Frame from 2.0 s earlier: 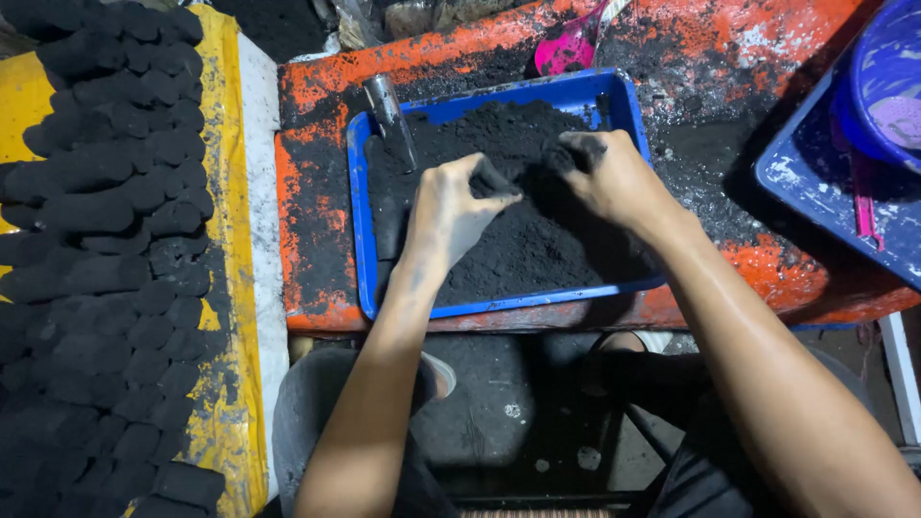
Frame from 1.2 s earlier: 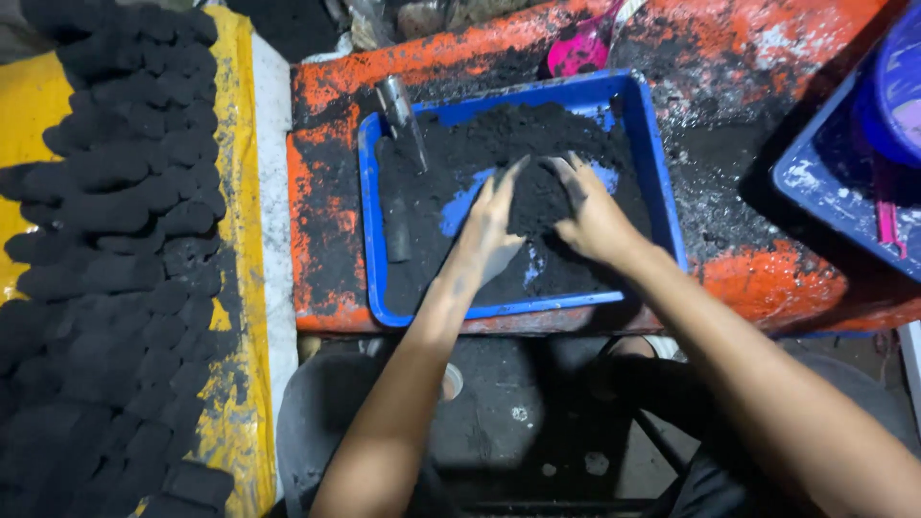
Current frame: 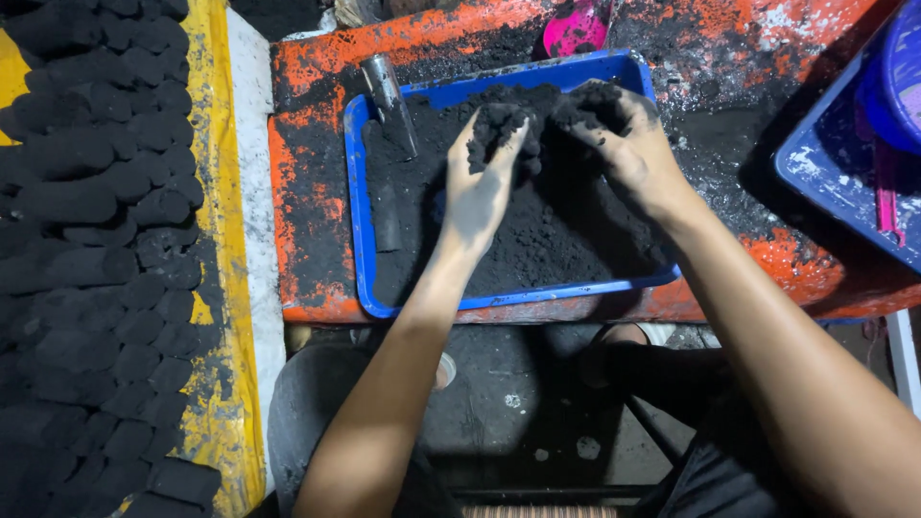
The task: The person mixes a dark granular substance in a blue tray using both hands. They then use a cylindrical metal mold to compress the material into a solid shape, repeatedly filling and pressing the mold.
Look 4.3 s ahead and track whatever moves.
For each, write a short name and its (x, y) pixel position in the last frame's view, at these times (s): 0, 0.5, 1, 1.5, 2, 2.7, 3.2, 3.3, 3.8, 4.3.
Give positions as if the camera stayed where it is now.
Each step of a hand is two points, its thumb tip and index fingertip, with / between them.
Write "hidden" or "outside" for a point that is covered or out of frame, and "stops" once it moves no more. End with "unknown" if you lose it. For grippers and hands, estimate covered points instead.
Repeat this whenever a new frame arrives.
dark granular powder: (530, 165) (529, 194) stops
left hand: (522, 123)/(526, 121) (526, 230)/(522, 176) (526, 219)/(523, 178) (503, 219)/(510, 183) (505, 197)/(492, 185) (500, 203)/(498, 163) (500, 237)/(501, 177) (512, 229)/(507, 177) (520, 195)/(504, 193) (524, 275)/(511, 158)
right hand: (576, 126)/(566, 106) (576, 217)/(553, 170) (551, 211)/(533, 181) (545, 257)/(528, 234) (572, 184)/(567, 149) (575, 182)/(566, 155) (586, 173)/(578, 156) (581, 175)/(575, 158) (593, 163)/(580, 132) (566, 252)/(538, 155)

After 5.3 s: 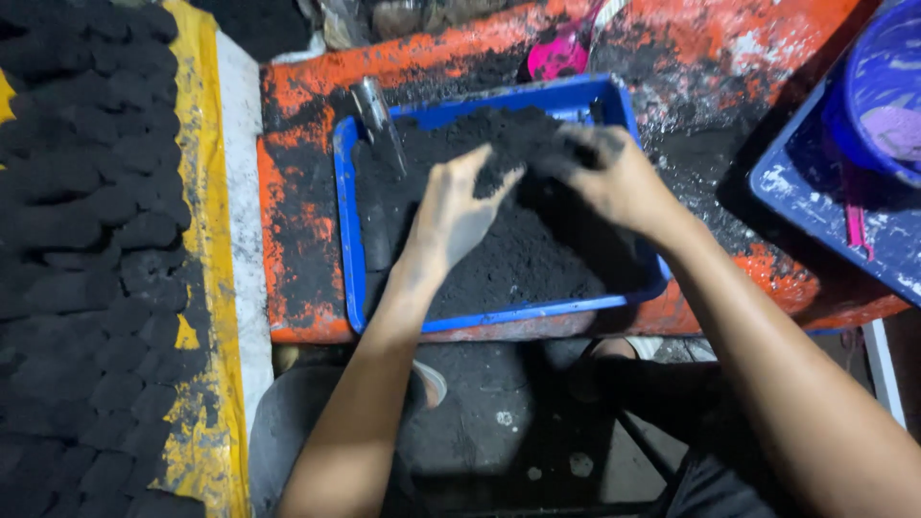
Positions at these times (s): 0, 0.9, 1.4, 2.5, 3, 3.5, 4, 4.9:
dark granular powder: (518, 194) (521, 175) (518, 191) (521, 183) (506, 208) stops
left hand: (526, 174)/(505, 147) (528, 151)/(509, 139) (514, 152)/(508, 183) (534, 170)/(529, 149) (459, 231)/(471, 201) (472, 242)/(476, 197) (518, 260)/(501, 216) (493, 301)/(490, 181)
right hand: (547, 166)/(547, 138) (522, 203)/(533, 134) (560, 156)/(551, 150) (524, 209)/(527, 137) (504, 297)/(498, 280) (530, 230)/(526, 213) (531, 231)/(513, 156) (550, 281)/(521, 171)

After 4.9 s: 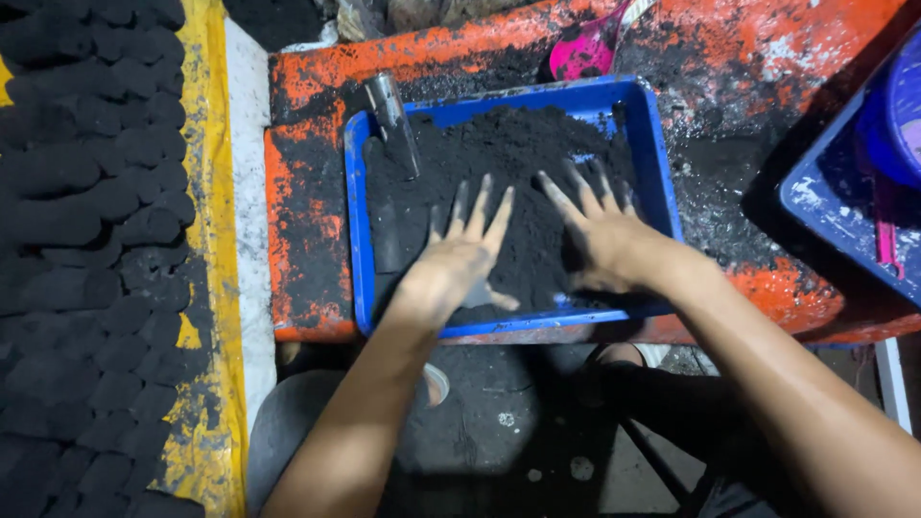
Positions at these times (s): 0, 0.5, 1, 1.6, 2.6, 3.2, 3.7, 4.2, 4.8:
dark granular powder: (524, 214) (523, 218) (528, 217) (521, 233) (520, 201) (533, 217) (527, 216) (521, 219) (520, 217)
left hand: (507, 315)/(509, 191) (501, 245)/(507, 200) (495, 250)/(514, 220) (521, 321)/(463, 248) (512, 172)/(515, 176) (518, 203)/(505, 199) (512, 220)/(490, 186) (515, 232)/(500, 200) (476, 260)/(472, 212)
right hand: (568, 297)/(541, 182) (580, 225)/(564, 173) (572, 252)/(546, 216) (599, 309)/(606, 208) (536, 174)/(544, 161) (565, 195)/(567, 186) (579, 208)/(572, 172) (550, 261)/(543, 185) (579, 205)/(577, 152)

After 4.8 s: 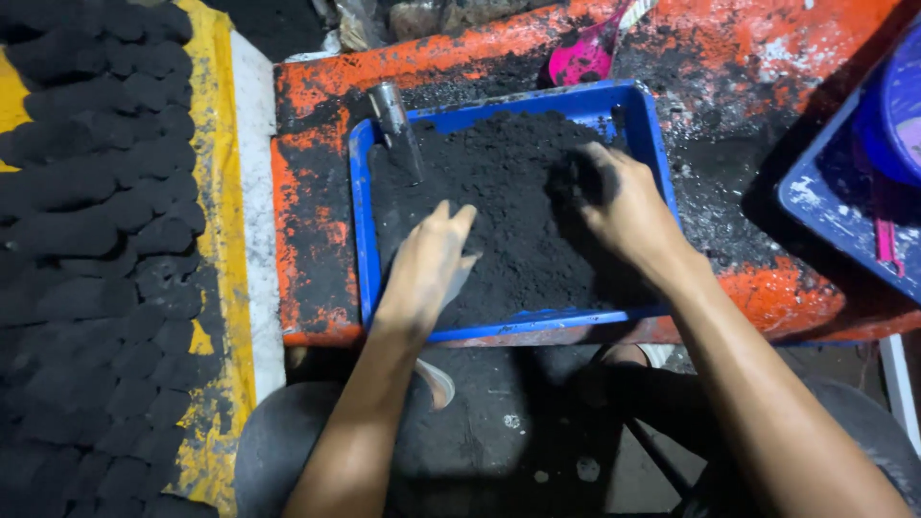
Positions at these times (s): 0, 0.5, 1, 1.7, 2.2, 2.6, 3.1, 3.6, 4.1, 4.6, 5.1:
dark granular powder: (518, 214) (514, 216) (518, 215) (515, 213) (521, 216) (522, 203) (528, 207) (530, 215) (528, 211) (530, 199) (513, 200)
left hand: (475, 258)/(471, 211) (492, 226)/(480, 200) (501, 231)/(485, 192) (495, 227)/(487, 221) (526, 242)/(469, 187) (514, 193)/(489, 174) (487, 179)/(494, 196) (529, 176)/(524, 195) (527, 208)/(483, 161) (523, 171)/(499, 157) (508, 168)/(494, 142)
right hand: (576, 201)/(572, 149) (564, 210)/(559, 156) (547, 253)/(522, 201) (573, 195)/(570, 188) (563, 288)/(550, 171) (521, 226)/(532, 178) (547, 165)/(562, 138) (572, 160)/(569, 157) (568, 245)/(578, 136) (548, 205)/(554, 158) (511, 197)/(508, 165)

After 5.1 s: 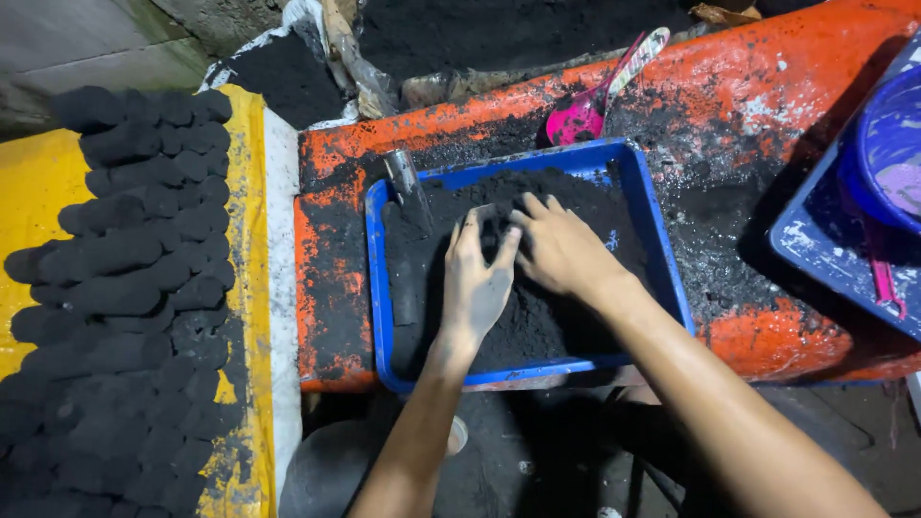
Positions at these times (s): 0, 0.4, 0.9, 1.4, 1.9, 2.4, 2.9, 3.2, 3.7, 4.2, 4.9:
dark granular powder: (518, 256) (534, 273) (543, 260) (553, 242) (546, 268) (542, 258) (549, 251) (548, 264) (537, 265) (538, 243) (538, 261)
left hand: (512, 230)/(499, 207) (538, 284)/(493, 234) (568, 265)/(526, 233) (553, 226)/(543, 225) (551, 292)/(531, 219) (558, 251)/(527, 224) (520, 230)/(506, 233) (549, 245)/(544, 236) (570, 288)/(508, 237) (532, 245)/(527, 237) (532, 315)/(529, 247)
right hand: (518, 252)/(514, 222) (574, 270)/(558, 230) (558, 310)/(547, 230) (582, 248)/(600, 190) (581, 305)/(564, 217) (545, 294)/(546, 219) (550, 238)/(556, 215) (595, 257)/(578, 215) (560, 331)/(551, 227) (563, 253)/(555, 202) (596, 308)/(564, 239)

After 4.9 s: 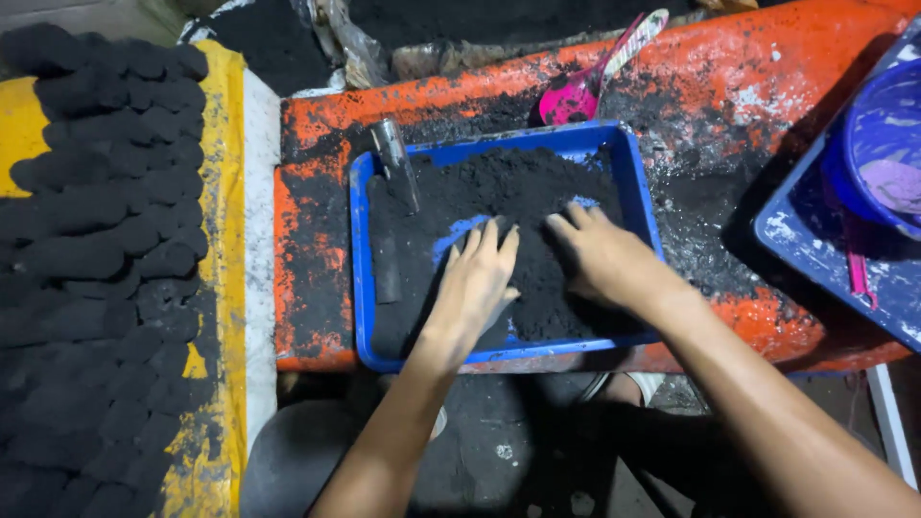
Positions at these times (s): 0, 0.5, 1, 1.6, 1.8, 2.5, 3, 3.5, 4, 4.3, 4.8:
left hand: (515, 296)/(515, 227) (499, 332)/(492, 237) (523, 303)/(504, 247) (506, 308)/(455, 270) (520, 306)/(473, 277) (532, 226)/(524, 218) (512, 229)/(510, 234) (509, 225)/(491, 204) (513, 226)/(513, 194) (517, 228)/(510, 198) (536, 236)/(497, 195)
right hand: (580, 292)/(550, 221) (618, 274)/(602, 234) (574, 311)/(569, 265) (618, 318)/(627, 327) (602, 317)/(615, 312) (582, 238)/(558, 231) (569, 218)/(575, 212) (550, 219)/(536, 205) (549, 217)/(540, 202) (556, 210)/(552, 185) (523, 277)/(532, 192)

